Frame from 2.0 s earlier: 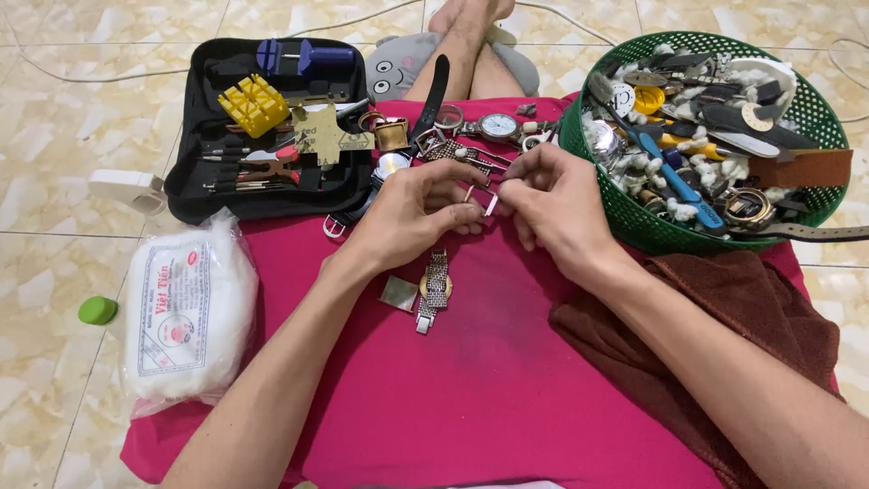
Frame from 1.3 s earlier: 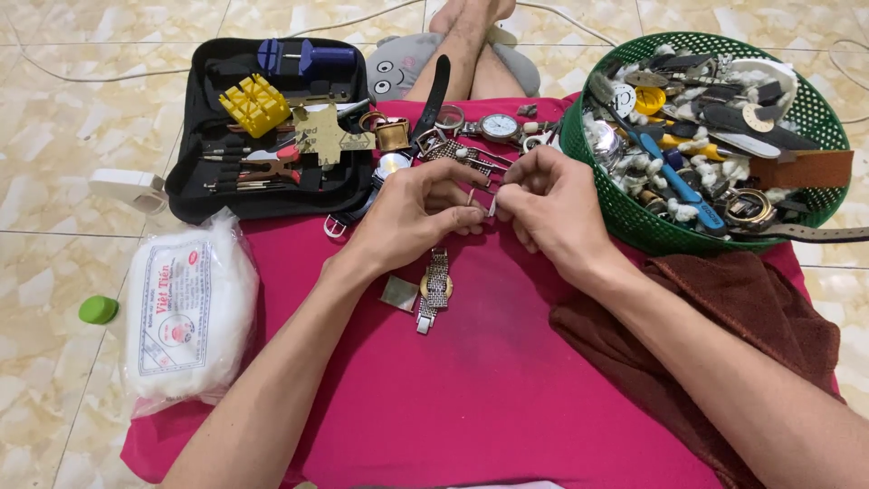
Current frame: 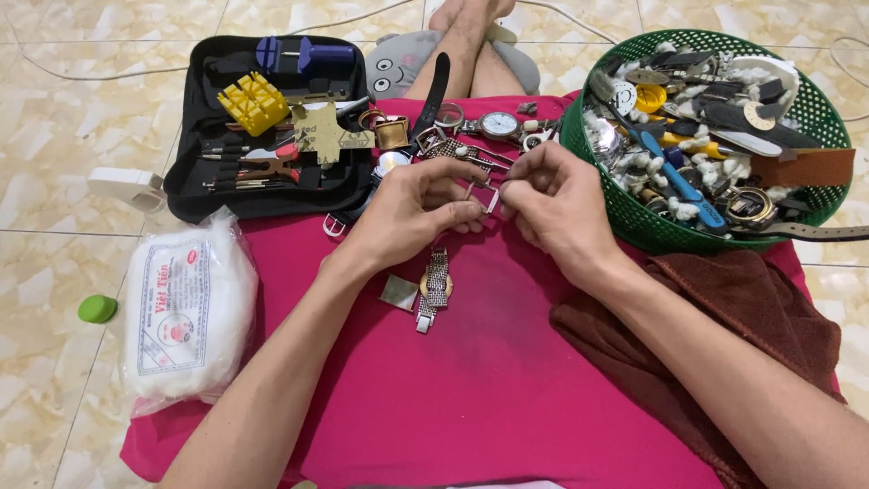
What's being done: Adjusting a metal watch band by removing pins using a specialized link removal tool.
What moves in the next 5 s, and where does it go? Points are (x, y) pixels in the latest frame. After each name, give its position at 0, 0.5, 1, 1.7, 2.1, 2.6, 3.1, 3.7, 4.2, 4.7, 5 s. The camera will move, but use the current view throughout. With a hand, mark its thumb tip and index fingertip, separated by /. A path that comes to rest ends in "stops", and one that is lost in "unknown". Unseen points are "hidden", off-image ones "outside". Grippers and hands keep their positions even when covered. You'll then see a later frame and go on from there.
square silver watch case frame: (482, 198) (480, 198) (479, 197) (480, 198) (479, 197) (480, 199) (479, 198) (480, 198) (478, 196) (481, 198) (485, 216)
left hand: (475, 212)/(487, 175) (473, 210)/(483, 176) (474, 211)/(483, 175) (475, 211)/(482, 174) (475, 212)/(482, 176) (476, 213)/(482, 177) (475, 211)/(484, 175) (472, 210)/(485, 172) (467, 206)/(482, 167) (466, 206)/(483, 170) (473, 227)/(490, 197)
right hand: (511, 195)/(510, 179) (502, 198)/(498, 182) (497, 208)/(492, 192) (501, 203)/(494, 186) (499, 201)/(494, 189) (491, 208)/(489, 195) (502, 197)/(498, 183) (506, 193)/(503, 179) (502, 199)/(501, 186) (513, 192)/(511, 178) (516, 193)/(506, 180)

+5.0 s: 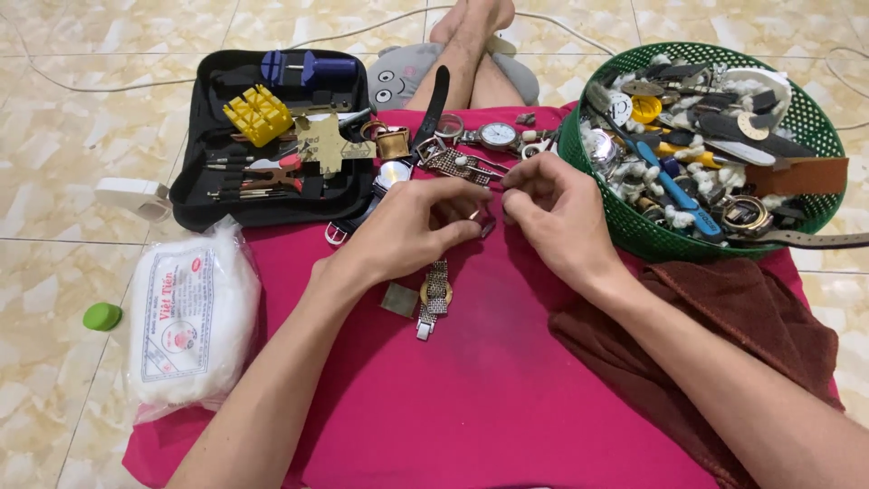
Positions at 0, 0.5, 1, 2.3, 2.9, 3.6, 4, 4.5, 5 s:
blue link pin remover: (307, 68) (307, 68) (307, 68) (307, 68) (307, 68) (307, 68) (307, 68) (307, 68) (311, 87)
left hand: (471, 232)/(487, 202) (448, 179)/(425, 211) (436, 171)/(453, 170) (447, 180)/(452, 178) (437, 168)/(442, 188) (430, 188)/(449, 163) (417, 173)/(428, 156) (332, 145)/(342, 122) (318, 145)/(316, 110)
right hand: (514, 198)/(504, 185) (507, 205)/(495, 194) (493, 184)/(507, 201) (483, 205)/(483, 209) (502, 180)/(500, 204) (495, 242)/(457, 193) (467, 228)/(449, 199) (360, 156)/(344, 142) (337, 122)/(332, 89)

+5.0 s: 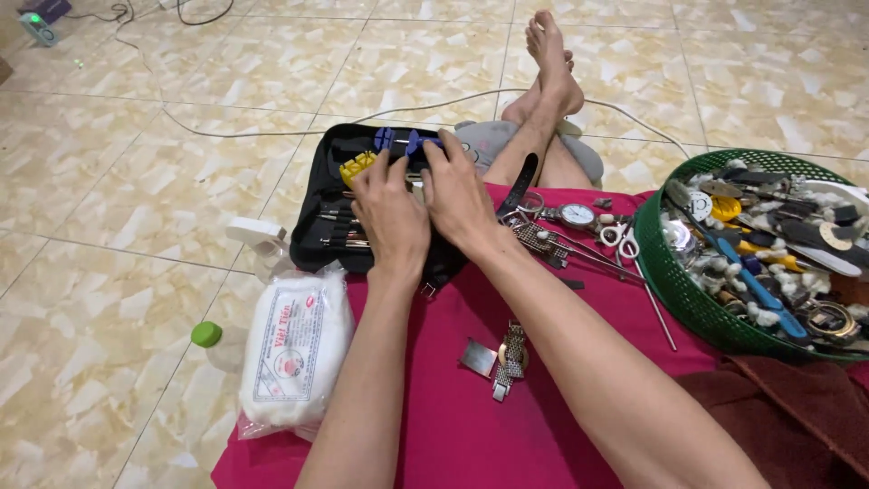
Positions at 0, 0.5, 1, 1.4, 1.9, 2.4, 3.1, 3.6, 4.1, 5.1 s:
blue link pin remover: (413, 143) (418, 147) (417, 142) (420, 141) (426, 148) (430, 147) (431, 148) (433, 147) (434, 148) (452, 166)
left hand: (405, 190)/(408, 160) (409, 180)/(410, 160) (417, 183)/(400, 160) (418, 181)/(390, 156) (412, 174)/(388, 161) (403, 173)/(393, 166) (400, 160)/(394, 162) stops
right hand: (427, 172)/(426, 143) (432, 165)/(440, 150) (434, 159)/(432, 141) (432, 152)/(431, 136) (444, 158)/(444, 137) (446, 155)/(446, 137) (442, 157)/(442, 145) (436, 166)/(451, 168) (456, 163)/(452, 163) (469, 180)/(467, 169)

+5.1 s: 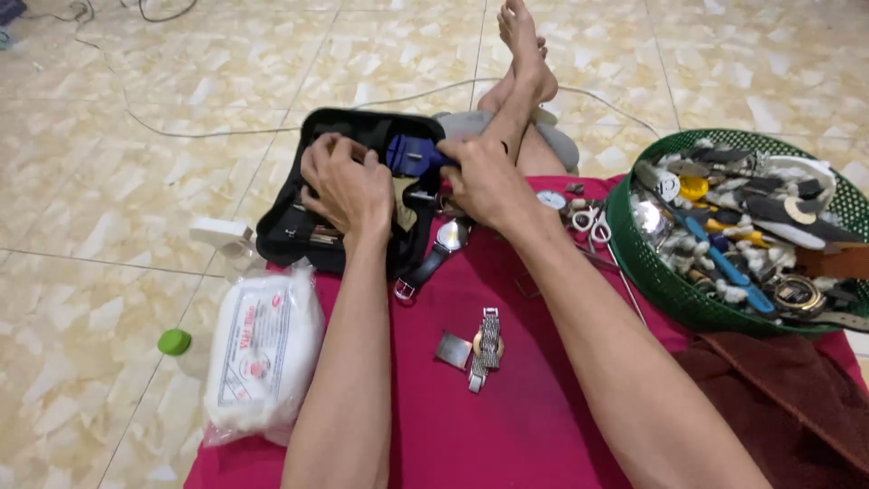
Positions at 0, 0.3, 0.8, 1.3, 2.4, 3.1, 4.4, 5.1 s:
blue link pin remover: (424, 158) (426, 151) (472, 196) (513, 250) (521, 257) (525, 258) (524, 253) (536, 262)
left hand: (372, 147)/(360, 155) (364, 149)/(367, 151) (419, 170)/(429, 162) (505, 281)/(511, 223) (514, 283)/(516, 229) (516, 284)/(517, 232) (518, 277)/(514, 228) (533, 291)/(525, 236)
right hand: (442, 171)/(439, 160) (449, 164)/(441, 146) (496, 213)/(490, 186) (544, 264)/(530, 235) (552, 269)/(544, 245) (557, 265)/(557, 250) (559, 262)/(547, 242) (574, 254)/(569, 247)

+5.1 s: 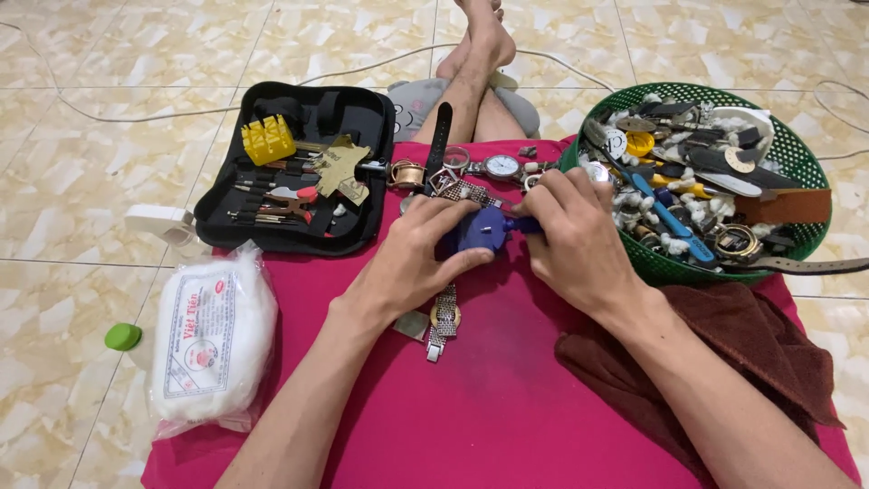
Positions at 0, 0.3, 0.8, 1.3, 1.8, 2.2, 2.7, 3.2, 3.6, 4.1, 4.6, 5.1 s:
square silver watch case frame: (489, 253) (489, 253) (489, 253) (489, 253) (489, 253) (489, 253) (488, 250) (461, 209) (462, 210) (443, 238) (448, 231) (454, 217)
blue link pin remover: (492, 228) (481, 221) (480, 221) (475, 225) (477, 229) (495, 205) (502, 179) (489, 199) (484, 213) stops
left hand: (489, 256)/(478, 203) (477, 249)/(467, 199) (476, 247)/(464, 197) (464, 236)/(458, 196) (461, 205)/(446, 196) (460, 250)/(449, 231) (480, 265)/(477, 234) (473, 226)/(443, 216) (468, 230)/(440, 215) (461, 243)/(440, 224) (453, 250)/(430, 230) (454, 232)/(453, 214)
right hand: (528, 219)/(522, 212) (517, 220)/(500, 200) (521, 222)/(500, 208) (516, 216)/(508, 199) (501, 241)/(503, 224) (525, 207)/(521, 184) (525, 202)/(530, 182) (500, 224)/(513, 211) (494, 239)/(506, 223) stops

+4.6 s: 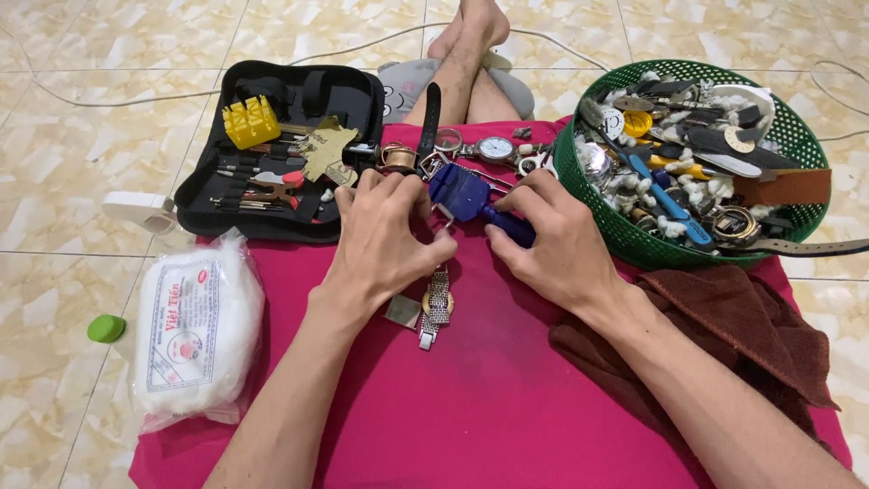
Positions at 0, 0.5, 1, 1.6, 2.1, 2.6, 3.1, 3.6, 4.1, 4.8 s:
square silver watch case frame: (440, 219) (445, 204) (447, 204) (449, 202) (450, 200) (450, 198) (451, 197) (452, 197) (452, 196) (444, 207)
left hand: (445, 239)/(422, 218) (447, 220)/(445, 201) (452, 220)/(447, 199) (451, 216)/(447, 199) (454, 215)/(448, 196) (455, 212)/(445, 196) (456, 211)/(446, 195) (455, 211)/(448, 194) (457, 212)/(452, 191) (474, 228)/(451, 159)

